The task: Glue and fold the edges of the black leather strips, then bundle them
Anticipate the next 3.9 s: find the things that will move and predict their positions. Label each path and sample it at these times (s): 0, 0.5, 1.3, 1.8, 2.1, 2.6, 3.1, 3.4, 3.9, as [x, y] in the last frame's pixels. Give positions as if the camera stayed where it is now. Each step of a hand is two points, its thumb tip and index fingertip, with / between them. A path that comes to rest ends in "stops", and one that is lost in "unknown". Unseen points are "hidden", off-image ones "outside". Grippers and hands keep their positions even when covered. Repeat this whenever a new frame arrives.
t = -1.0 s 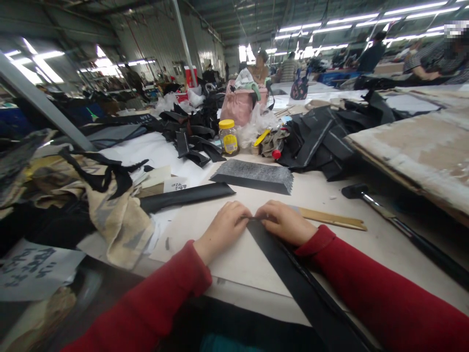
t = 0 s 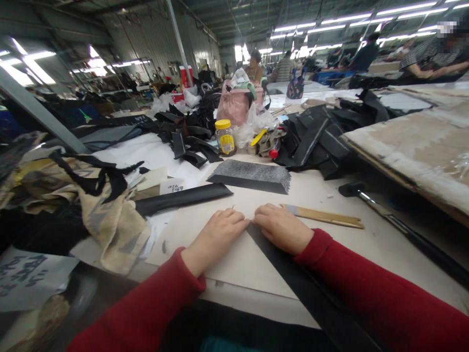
black leather strip with folded edges: [304, 285] [304, 284] [335, 277] [309, 263] [309, 264] [305, 263] [291, 257] [300, 260] [308, 260]
left hand: [243, 229]/[250, 227] [237, 231]/[241, 232] [258, 226]/[265, 222] [260, 220]/[263, 223] [261, 220]/[268, 217] [259, 220]/[264, 223] [256, 224]/[259, 228] [256, 211]/[263, 215] [264, 219]/[262, 222]
right hand: [261, 224]/[256, 229] [264, 222]/[263, 230] [289, 238]/[278, 231] [273, 230]/[268, 226] [275, 232]/[268, 224] [274, 232]/[269, 231] [272, 233]/[272, 237] [278, 236]/[279, 229] [277, 232]/[279, 236]

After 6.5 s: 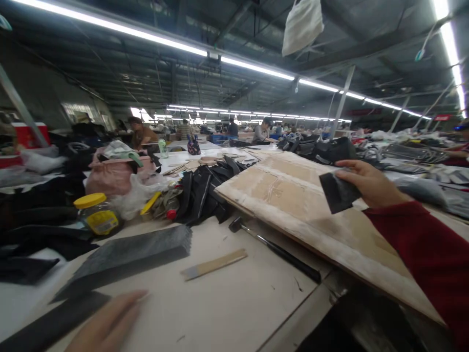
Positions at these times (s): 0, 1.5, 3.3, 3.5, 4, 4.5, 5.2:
narrow black insert strip: hidden hidden hidden outside [166, 329] [163, 303] [160, 319]
flat bamboo folding tool with grey tip: [215, 264] [228, 251] stops
left hand: [137, 308]/[144, 296] [171, 268]/[175, 265] unknown
right hand: [334, 172]/[333, 166] [223, 255]/[219, 252] [180, 248]/[179, 254] [156, 284]/[165, 333] [198, 295]/[202, 301] [199, 287]/[193, 269] [202, 295]/[193, 284]

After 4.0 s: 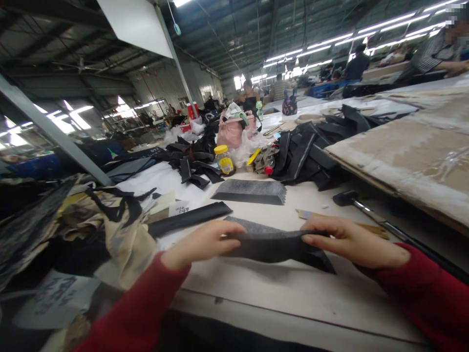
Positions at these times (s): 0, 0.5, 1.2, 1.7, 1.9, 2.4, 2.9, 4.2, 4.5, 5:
black leather strip with grey glued border: [270, 237] [270, 237] [270, 237] [270, 237] [270, 237] [270, 237] [275, 239] [261, 234] stops
narrow black insert strip: [271, 246] [265, 230] [262, 238] [265, 239] [264, 238] [263, 239] [275, 243] [259, 236] stops
left hand: [238, 243]/[246, 232] [219, 218]/[222, 209] [221, 223]/[223, 207] [223, 223]/[226, 211] [223, 223]/[225, 212] [225, 222]/[228, 225] [252, 232]/[254, 236] [315, 263]/[325, 269] [313, 262]/[320, 266] [315, 263]/[325, 265]
right hand: [302, 240]/[301, 247] [298, 234]/[290, 219] [298, 242]/[288, 230] [300, 247]/[288, 234] [301, 249]/[288, 234] [301, 248]/[289, 234] [321, 276]/[308, 271] [345, 275]/[327, 265] [339, 277]/[319, 263] [341, 280]/[323, 271]

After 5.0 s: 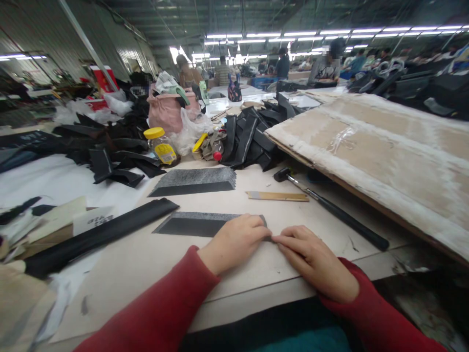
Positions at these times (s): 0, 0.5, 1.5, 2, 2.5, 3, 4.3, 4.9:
narrow black insert strip: [210, 228] [209, 227] [210, 226] [210, 227] [208, 227] [207, 228] [202, 231] [201, 232]
flat bamboo folding tool with grey tip: [278, 197] [278, 197] [307, 244] [303, 241] [294, 226] [295, 215] stops
left hand: [263, 238]/[271, 236] [262, 243]/[273, 240] [252, 243]/[273, 243] [254, 243]/[272, 243] [255, 245]/[273, 243] [255, 235]/[265, 236] [250, 223]/[256, 223] [246, 225]/[253, 226]
right hand: [282, 245]/[269, 242] [283, 228]/[274, 230] [288, 241]/[275, 229] [277, 240]/[268, 228] [267, 224]/[260, 218] [268, 229]/[259, 228] [266, 228]/[260, 224] [265, 227]/[264, 231]

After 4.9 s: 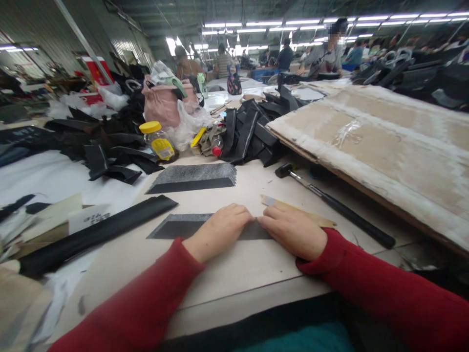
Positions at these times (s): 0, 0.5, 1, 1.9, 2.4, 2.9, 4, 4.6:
black leather strip with grey glued border: [207, 226] [207, 226] [222, 241] [237, 231] [238, 240] [247, 255] [250, 272] [252, 273]
narrow black insert strip: [201, 230] [202, 230] [217, 243] [232, 234] [232, 241] [246, 260] [247, 275] [249, 276]
flat bamboo folding tool with grey tip: [298, 211] [294, 211] [300, 211] [315, 240] [299, 234] [298, 235] [283, 234] [267, 221]
left hand: [247, 223]/[255, 223] [250, 230]/[258, 226] [257, 260]/[272, 250] [261, 272]/[282, 267] [266, 283]/[284, 277] [242, 259]/[249, 255] [232, 263]/[241, 257] [218, 247]/[227, 240]
right hand: [267, 224]/[265, 229] [271, 220]/[262, 214] [295, 215]/[277, 205] [291, 251]/[277, 242] [271, 243]/[262, 238] [271, 247]/[261, 242] [254, 244]/[248, 241] [238, 232]/[238, 231]

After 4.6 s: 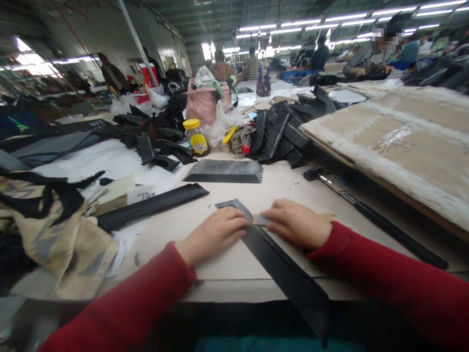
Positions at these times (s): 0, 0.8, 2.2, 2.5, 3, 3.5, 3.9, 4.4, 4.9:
black leather strip with grey glued border: [277, 262] [282, 256] [281, 257] [284, 259] [284, 260] [282, 262] [278, 268] [276, 272] [271, 265]
narrow black insert strip: [274, 265] [279, 259] [278, 260] [281, 262] [282, 263] [279, 265] [275, 271] [273, 275] [268, 267]
flat bamboo folding tool with grey tip: [293, 219] [299, 208] [299, 208] [299, 208] [299, 208] [299, 208] [296, 211] [300, 228] [292, 223]
left hand: [246, 234]/[254, 230] [248, 237]/[253, 230] [247, 235]/[254, 230] [249, 223]/[253, 222] [250, 222]/[253, 224] [243, 231]/[257, 227] [245, 235]/[261, 233] stops
right hand: [266, 224]/[264, 224] [260, 219]/[264, 221] [265, 220]/[265, 228] [264, 231]/[262, 230] [266, 233]/[259, 231] [268, 227]/[266, 229] [290, 213]/[276, 208] [277, 234]/[266, 223] [267, 227]/[259, 222]

